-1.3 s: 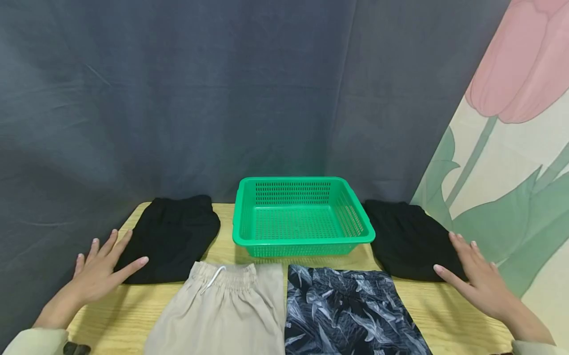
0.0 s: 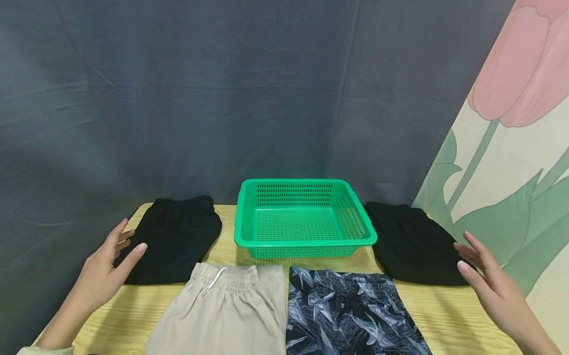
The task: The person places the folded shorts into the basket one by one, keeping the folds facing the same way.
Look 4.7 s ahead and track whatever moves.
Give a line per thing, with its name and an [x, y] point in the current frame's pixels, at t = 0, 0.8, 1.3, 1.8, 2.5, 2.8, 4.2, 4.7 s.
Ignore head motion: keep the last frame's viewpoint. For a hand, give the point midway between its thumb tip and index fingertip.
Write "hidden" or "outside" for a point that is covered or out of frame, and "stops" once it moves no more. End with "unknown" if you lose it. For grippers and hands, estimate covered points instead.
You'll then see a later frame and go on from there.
left hand: [140, 230] [156, 238] [183, 250] [212, 268] [244, 287] [252, 289] [301, 306] [308, 310]
right hand: [468, 247] [467, 258] [457, 267] [441, 277] [435, 289] [432, 292] [421, 311] [420, 315]

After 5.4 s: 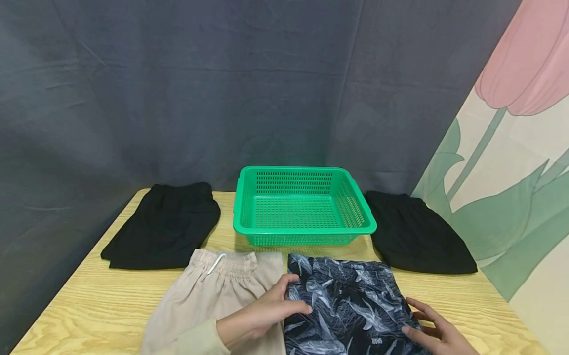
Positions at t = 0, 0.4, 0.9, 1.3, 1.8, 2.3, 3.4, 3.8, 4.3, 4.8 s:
dark whale-patterned folded shorts: [349, 307] [349, 307] [350, 306] [351, 307] [351, 308] [352, 308] [354, 304] [354, 301] [353, 295] [346, 287]
left hand: [311, 293] [315, 293] [326, 297] [331, 310] [327, 312] [326, 310] [322, 304] [322, 299] [317, 290] [308, 277]
right hand: [411, 312] [410, 311] [403, 309] [397, 308] [395, 312] [400, 309] [406, 308] [407, 300] [407, 291] [395, 274]

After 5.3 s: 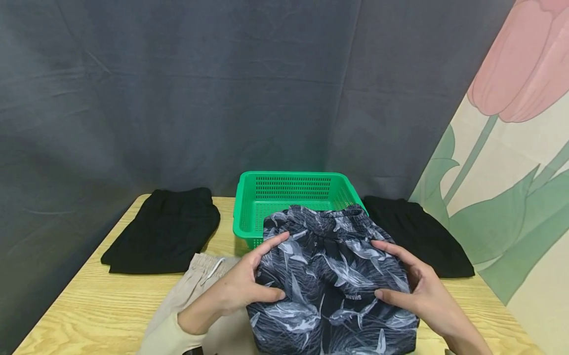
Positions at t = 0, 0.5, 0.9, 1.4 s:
dark whale-patterned folded shorts: [331, 281] [323, 273] stops
left hand: [293, 262] [287, 252] stops

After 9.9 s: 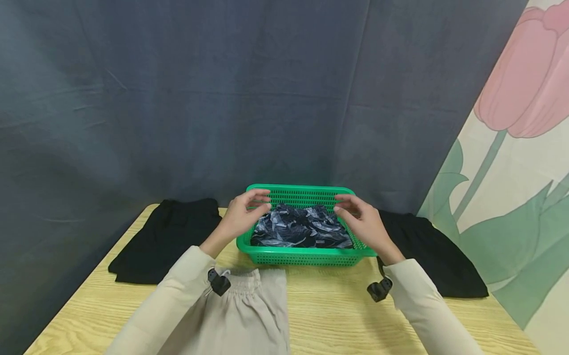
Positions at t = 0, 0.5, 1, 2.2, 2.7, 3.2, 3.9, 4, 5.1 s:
left hand: [277, 199] [272, 199] [258, 210] [225, 245] [219, 258] [208, 273] [195, 288] [194, 289] [201, 298]
right hand: [340, 203] [344, 201] [353, 209] [350, 242] [337, 261] [318, 289] [308, 306] [305, 308] [283, 316]

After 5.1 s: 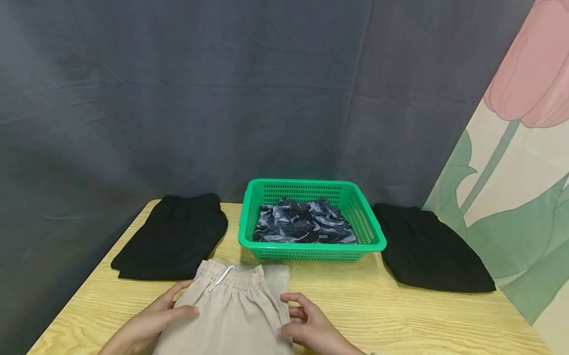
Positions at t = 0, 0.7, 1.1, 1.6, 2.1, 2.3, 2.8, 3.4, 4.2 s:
beige folded drawstring shorts: [230, 316] [232, 316] [232, 316] [232, 317] [232, 316] [231, 317] [229, 317] [240, 310] [267, 293]
left hand: [203, 295] [211, 296] [211, 301] [212, 301] [211, 300] [211, 302] [207, 300] [215, 288] [240, 267]
right hand: [285, 313] [276, 320] [277, 325] [279, 320] [279, 319] [277, 321] [275, 319] [289, 305] [315, 279]

